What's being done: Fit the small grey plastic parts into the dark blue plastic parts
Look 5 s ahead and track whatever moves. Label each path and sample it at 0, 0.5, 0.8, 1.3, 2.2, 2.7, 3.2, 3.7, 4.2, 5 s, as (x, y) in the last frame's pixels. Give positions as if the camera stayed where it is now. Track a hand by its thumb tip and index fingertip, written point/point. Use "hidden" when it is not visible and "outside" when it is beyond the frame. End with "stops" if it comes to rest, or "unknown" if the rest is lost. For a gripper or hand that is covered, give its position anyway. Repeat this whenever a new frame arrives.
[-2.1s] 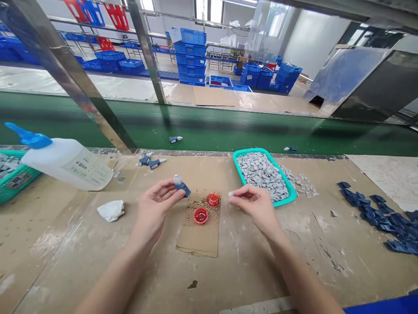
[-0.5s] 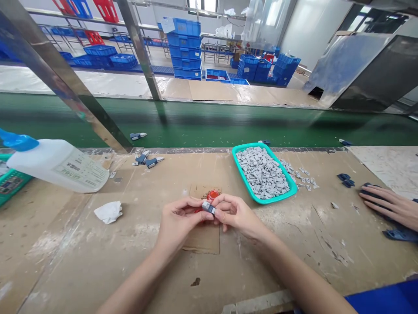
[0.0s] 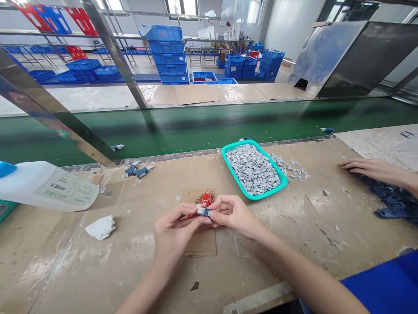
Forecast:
dark blue plastic part: (204, 212) (199, 200) (181, 196) (181, 144) (154, 144) (130, 145) stops
dark blue plastic part: (242, 140) (242, 140) (242, 140) (242, 140) (192, 141) (115, 190) (146, 205) (186, 212) (193, 217) (192, 138)
small grey plastic part: hidden hidden hidden hidden (218, 195) (208, 199) (211, 196) (205, 208) hidden hidden
left hand: (207, 219)/(200, 218) (205, 209)/(201, 192) (186, 201)/(182, 188) (182, 149)/(182, 139) (190, 145)/(193, 146) (134, 192)/(136, 186) (164, 197)/(168, 194) (198, 213)/(201, 208) (208, 219)/(210, 210) (186, 148)/(191, 128)
right hand: (207, 214)/(211, 215) (217, 196)/(206, 206) (250, 173)/(248, 170) (244, 177)/(244, 182) (223, 191)/(222, 194) (207, 197)/(211, 200) (213, 196)/(215, 200) (207, 207)/(212, 210) (201, 217)/(208, 212) (249, 175)/(249, 178)

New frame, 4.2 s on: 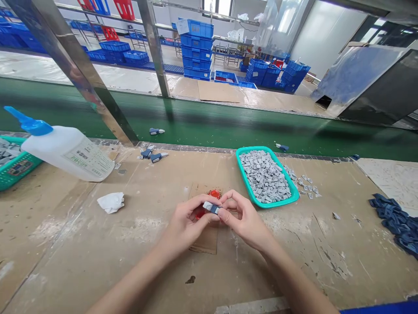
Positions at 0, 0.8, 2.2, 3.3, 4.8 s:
dark blue plastic part: (212, 208) (209, 132) (190, 135) stops
dark blue plastic part: (282, 147) (282, 147) (174, 182) (203, 209) (195, 130)
small grey plastic part: hidden hidden (219, 194) (211, 211) hidden
left hand: (218, 214)/(221, 206) (201, 141)/(210, 123) (166, 184)/(164, 172) (207, 214)/(204, 202) (201, 136)/(200, 129)
right hand: (213, 210)/(218, 207) (261, 181)/(260, 183) (220, 195)/(220, 198) (210, 211)/(214, 211) (264, 183)/(261, 186)

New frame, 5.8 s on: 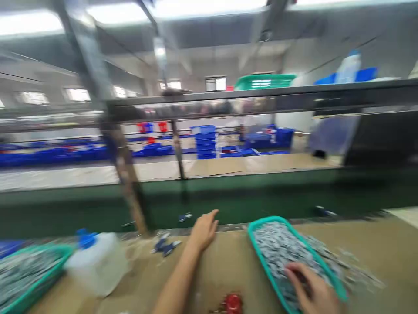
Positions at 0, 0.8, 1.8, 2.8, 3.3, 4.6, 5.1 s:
dark blue plastic part: (325, 212) (325, 212) (325, 212) (269, 208) (245, 201) outside outside
small grey plastic part: hidden hidden (245, 298) (251, 294) (261, 286) outside hidden
left hand: (217, 221)/(219, 214) (219, 213)/(215, 212) (217, 217)/(216, 217) (267, 206)/(265, 203) (246, 207)/(248, 205) outside/(249, 312) outside
right hand: (289, 264)/(286, 266) (298, 259)/(288, 255) (244, 296)/(249, 300) (250, 291)/(252, 297) (262, 287)/(262, 291) outside outside

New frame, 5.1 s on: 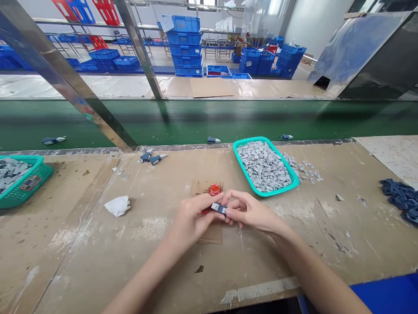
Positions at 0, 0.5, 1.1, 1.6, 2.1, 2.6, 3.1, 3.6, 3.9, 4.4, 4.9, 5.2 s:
dark blue plastic part: (219, 208) (222, 192) (169, 162) (120, 134) stops
dark blue plastic part: (213, 140) (213, 140) (213, 140) (197, 141) (171, 180) (193, 190) (206, 198) (204, 178) (183, 136) stops
dark blue plastic part: (286, 137) (286, 137) (286, 137) (286, 137) (286, 137) (286, 137) (286, 137) (286, 137) (286, 137) (216, 134) (197, 155) (181, 172)
small grey plastic part: hidden hidden hidden (224, 194) (217, 188) (219, 189) hidden hidden hidden hidden hidden hidden
small grey plastic part: hidden hidden hidden hidden hidden hidden hidden hidden hidden hidden (233, 194) (221, 190)
left hand: (222, 210)/(229, 197) (220, 202)/(218, 177) (184, 137)/(185, 129) (192, 145)/(195, 142) (180, 181)/(176, 177) (200, 193)/(195, 185) (208, 201)/(208, 197) (203, 186)/(202, 169) (184, 143)/(188, 134) (206, 139)/(208, 133) (192, 163)/(191, 157) (190, 175)/(185, 169)
right hand: (223, 210)/(224, 207) (228, 195)/(227, 201) (256, 169)/(255, 173) (228, 190)/(223, 193) (217, 187)/(220, 191) (220, 188)/(222, 192) (213, 198)/(219, 198) (239, 178)/(235, 181) (256, 178)/(253, 176) (258, 169)/(250, 172) (233, 189)/(235, 195) (222, 189)/(224, 192)

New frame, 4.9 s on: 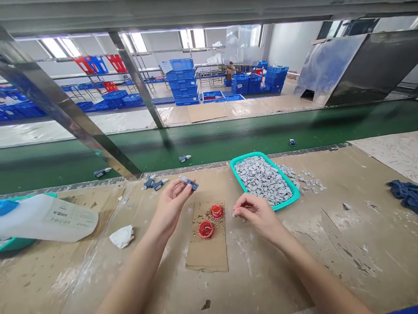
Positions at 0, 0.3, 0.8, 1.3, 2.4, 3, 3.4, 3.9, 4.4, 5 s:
dark blue plastic part: (190, 183) (169, 201) (166, 205) (189, 214) (203, 217) (173, 170) (212, 143) (147, 159) stops
dark blue plastic part: (292, 141) (292, 141) (292, 141) (292, 141) (292, 141) (292, 141) (292, 141) (241, 139) (200, 174) (165, 208)
small grey plastic part: (234, 213) (222, 210) (218, 209) (217, 211) hidden hidden hidden hidden hidden hidden
left hand: (192, 186)/(191, 180) (192, 198)/(187, 192) (197, 201)/(191, 196) (210, 215)/(207, 207) (209, 219)/(212, 211) (171, 175)/(172, 163) (199, 158)/(203, 147) (237, 151)/(230, 143) (187, 177)/(190, 171) (187, 203)/(187, 196)
right hand: (232, 209)/(235, 214) (223, 208)/(226, 211) (218, 206)/(222, 211) (219, 207)/(224, 213) (217, 215)/(220, 213) (262, 183)/(258, 182) (250, 184)/(247, 185) (258, 176)/(252, 177) (227, 204)/(226, 208) (217, 208)/(222, 211)

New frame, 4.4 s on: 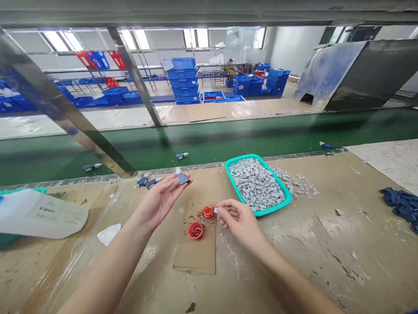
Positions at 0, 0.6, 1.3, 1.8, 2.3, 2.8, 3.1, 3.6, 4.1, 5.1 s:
dark blue plastic part: (182, 177) (159, 208) (185, 217) (195, 219) (182, 194) (192, 154) (169, 161) stops
small grey plastic part: (216, 210) (209, 212) (205, 215) hidden hidden hidden hidden hidden hidden hidden
small grey plastic part: hidden hidden hidden hidden hidden hidden hidden (224, 204) (211, 210) (211, 210)
left hand: (179, 178)/(183, 172) (177, 205)/(178, 197) (198, 219)/(194, 211) (203, 223)/(203, 216) (186, 198)/(182, 183) (187, 164)/(194, 150) (183, 163)/(187, 146) (186, 162)/(191, 150) (187, 161)/(192, 152) (189, 159)/(192, 152)
right hand: (217, 207)/(217, 210) (208, 211)/(213, 213) (206, 214)/(209, 217) (204, 222)/(209, 220) (248, 188)/(246, 187) (249, 194)/(245, 196) (256, 186)/(249, 178) (229, 206)/(225, 206) (211, 211)/(212, 210) (211, 210)/(214, 212)

